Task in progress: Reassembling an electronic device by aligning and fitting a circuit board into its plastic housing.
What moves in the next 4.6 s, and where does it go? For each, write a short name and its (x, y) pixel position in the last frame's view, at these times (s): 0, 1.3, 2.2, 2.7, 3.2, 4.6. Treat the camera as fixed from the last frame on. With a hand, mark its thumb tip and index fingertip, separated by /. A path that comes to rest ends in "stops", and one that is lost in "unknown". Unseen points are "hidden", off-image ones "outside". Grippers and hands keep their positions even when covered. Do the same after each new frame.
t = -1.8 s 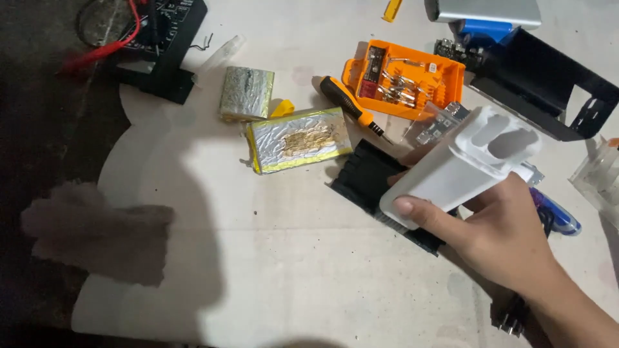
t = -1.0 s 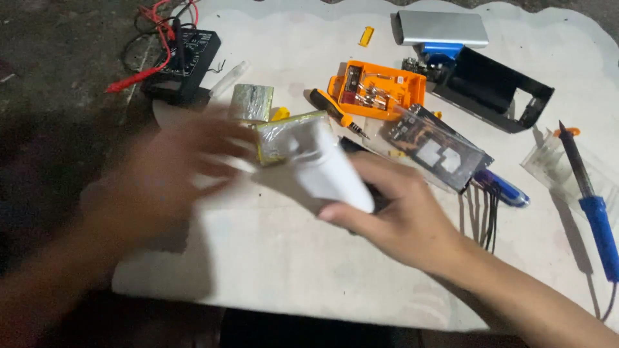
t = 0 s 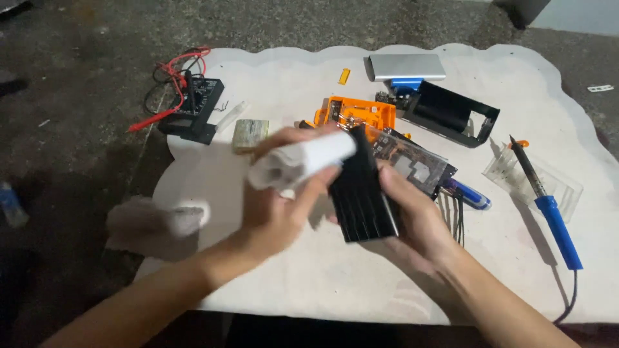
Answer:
white cleaning brush with black stripe: (302, 160) (293, 221) (282, 197) (278, 191) (254, 161) (205, 149)
black ribbed back cover: (363, 189) (383, 208) (373, 193) (377, 203) (375, 196) (324, 186)
black circuit board with cables: (411, 162) (411, 162) (411, 162) (411, 162) (411, 162) (401, 154)
clear plastic cover: (408, 164) (408, 164) (408, 164) (408, 164) (408, 164) (395, 150)
left hand: (331, 187)/(310, 143) (305, 230)/(294, 195) (292, 212)/(288, 184) (284, 206)/(281, 172) (264, 178)/(254, 132) (320, 176)/(313, 147)
right hand: (385, 169)/(355, 161) (387, 199)/(379, 185) (370, 193)/(373, 179) (374, 201)/(367, 184) (375, 194)/(373, 177) (401, 172)/(429, 142)

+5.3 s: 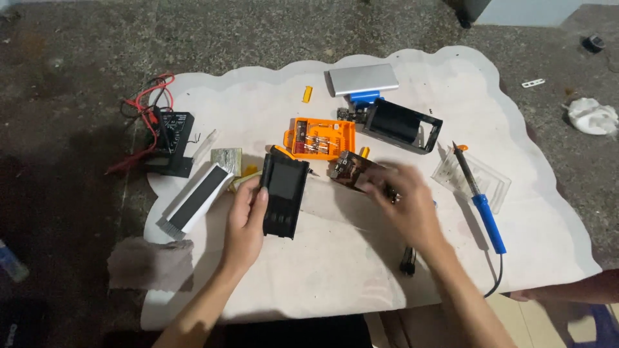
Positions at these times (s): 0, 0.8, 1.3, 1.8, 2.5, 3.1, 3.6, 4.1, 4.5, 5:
black ribbed back cover: (283, 193) (262, 124) (266, 146) (274, 156) (265, 153) (261, 165) (259, 162) (249, 157) (240, 157) (240, 157)
black plastic housing frame: (402, 126) (355, 134) (334, 151) (328, 161) (395, 161) (305, 180) (305, 189) (280, 207) (300, 201) (295, 195)
black circuit board with cables: (363, 174) hidden hidden hidden (355, 177) (351, 177) (376, 163) (310, 173) (287, 165) (257, 163)
left hand: (262, 194)/(268, 179) (236, 113)/(255, 94) (242, 140)/(253, 111) (282, 162)/(266, 124) (280, 167)/(261, 134) (293, 167)/(308, 156) (294, 164)/(301, 172) (264, 153)/(294, 144) (308, 195)/(282, 123) (273, 190)/(263, 110)
right hand: (364, 183)/(370, 166) (384, 115)/(334, 113) (348, 149)/(308, 124) (342, 160)/(307, 137) (390, 147)/(392, 134) (357, 169)/(358, 150) (391, 157)/(384, 150) (330, 178)/(328, 185) (318, 186)/(328, 159) (309, 214)/(299, 152)

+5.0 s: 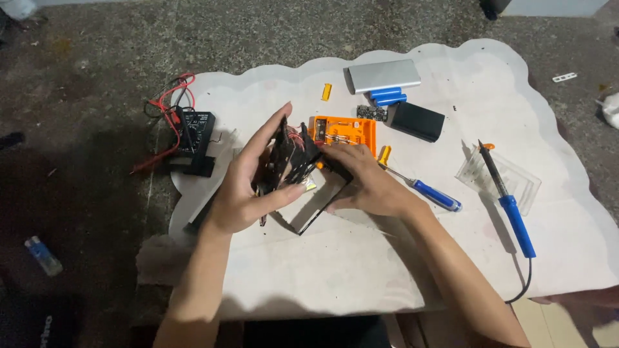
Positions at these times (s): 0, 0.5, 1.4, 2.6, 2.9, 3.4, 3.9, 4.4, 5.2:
black plastic housing frame: (314, 193) (329, 168) (328, 168) (321, 109) (315, 119) (320, 117) (317, 112) (334, 99) (344, 75)
black circuit board with cables: (280, 164) (280, 180) (311, 173) (319, 114) (313, 125) (319, 121) (316, 117) (332, 101) (345, 79)
left hand: (297, 193)/(288, 109) (293, 216)/(302, 127) (326, 200)/(323, 139) (338, 153)/(327, 77) (329, 152)/(318, 87) (341, 153)/(323, 85) (353, 152)/(334, 83) (326, 120)/(324, 44) (319, 99)/outside
right hand: (330, 215)/(321, 150) (330, 196)/(338, 132) (331, 204)/(349, 129) (328, 162)/(338, 66) (323, 166)/(332, 70) (325, 167)/(336, 68) (326, 161)/(340, 65) (331, 152)/(370, 77) (397, 79)/(396, 31)

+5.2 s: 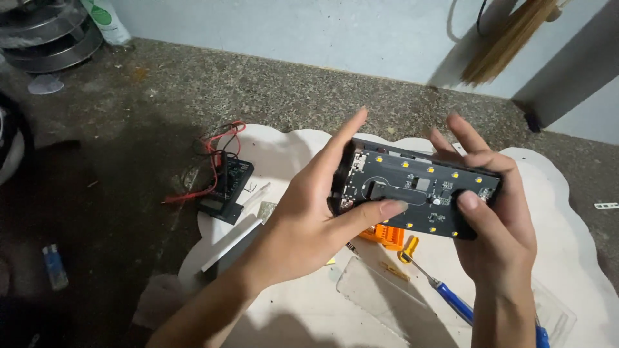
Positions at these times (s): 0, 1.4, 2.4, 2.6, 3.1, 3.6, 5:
black plastic housing frame: (416, 189) (416, 180) (437, 183) (401, 189) (371, 197) (369, 199) (392, 200)
black circuit board with cables: (416, 191) (403, 179) (280, 123) (333, 143) (299, 127) (332, 135) (376, 157)
left hand: (395, 212)/(364, 108) (414, 222)/(386, 141) (318, 166)/(281, 84) (360, 191)/(326, 110) (346, 185)/(281, 90) (367, 188)/(318, 115) (400, 212)/(360, 119)
right hand: (465, 199)/(469, 157) (436, 179)/(427, 169) (464, 153)/(428, 155) (431, 158)/(408, 160) (403, 167)/(392, 186) (412, 167)/(383, 174) (425, 167)/(382, 159)

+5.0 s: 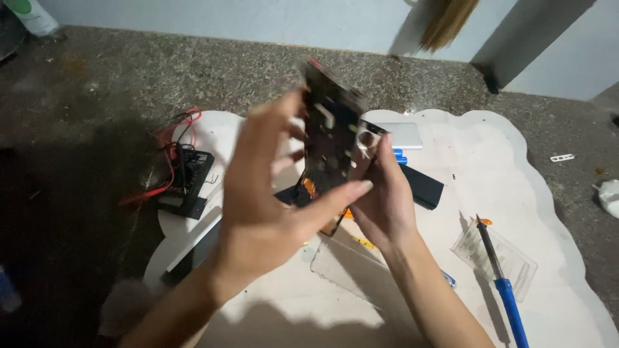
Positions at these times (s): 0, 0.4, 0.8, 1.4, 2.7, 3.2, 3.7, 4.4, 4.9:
black plastic housing frame: (356, 176) (369, 162) (376, 157) (389, 167) (384, 173) (372, 158) (355, 168) (353, 161) (359, 160)
black circuit board with cables: (329, 130) (359, 157) (364, 160) (365, 176) (360, 186) (353, 170) (364, 178) (350, 172) (345, 166)
left hand: (360, 189)/(305, 88) (361, 190)/(340, 118) (360, 198)/(344, 121) (357, 209)/(351, 146) (374, 209)/(376, 126) (357, 190)/(358, 119) (360, 200)/(384, 135) (372, 187)/(378, 123) (374, 196)/(366, 115)
right hand: (387, 138)/(343, 133) (414, 140)/(369, 108) (428, 146)/(387, 106) (400, 177)/(411, 109) (381, 191)/(412, 139) (380, 194)/(391, 115) (381, 195)/(379, 145) (367, 183)/(387, 130) (373, 189)/(373, 130)

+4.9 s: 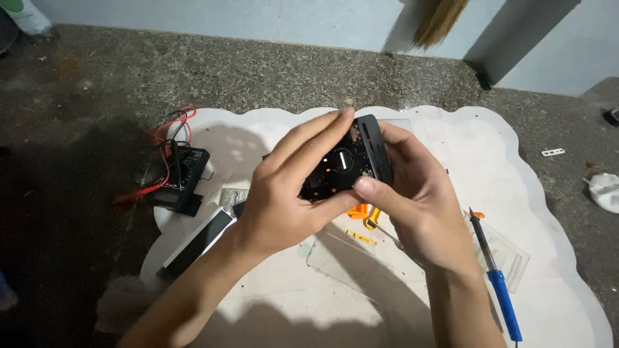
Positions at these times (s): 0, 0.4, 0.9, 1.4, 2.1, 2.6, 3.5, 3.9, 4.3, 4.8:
black plastic housing frame: (346, 160) (362, 161) (397, 192) (400, 206) (399, 210) (394, 218) (397, 224) (392, 228) (396, 224) (396, 224)
black circuit board with cables: (334, 166) (343, 151) (255, 152) (263, 234) stops
small yellow port insert: (361, 238) (361, 238) (361, 238) (361, 238) (361, 238) (365, 200) (378, 223) (371, 232) (372, 215) (359, 209)
left hand: (362, 196)/(350, 117) (336, 160)/(339, 119) (230, 152)/(220, 121) (329, 267)/(339, 254) (362, 259)/(363, 263) (373, 205)/(364, 189) (376, 229)/(376, 213) (373, 229)/(377, 211) (372, 221)/(379, 211) (365, 210)/(361, 203)
right hand: (359, 189)/(359, 131) (379, 154)/(376, 128) (454, 165)/(408, 150) (457, 183)/(420, 170) (453, 183)/(404, 174) (442, 203)/(403, 173) (379, 250)/(408, 194) (369, 252)/(405, 198) (376, 249)/(410, 195) (372, 248)/(410, 196)

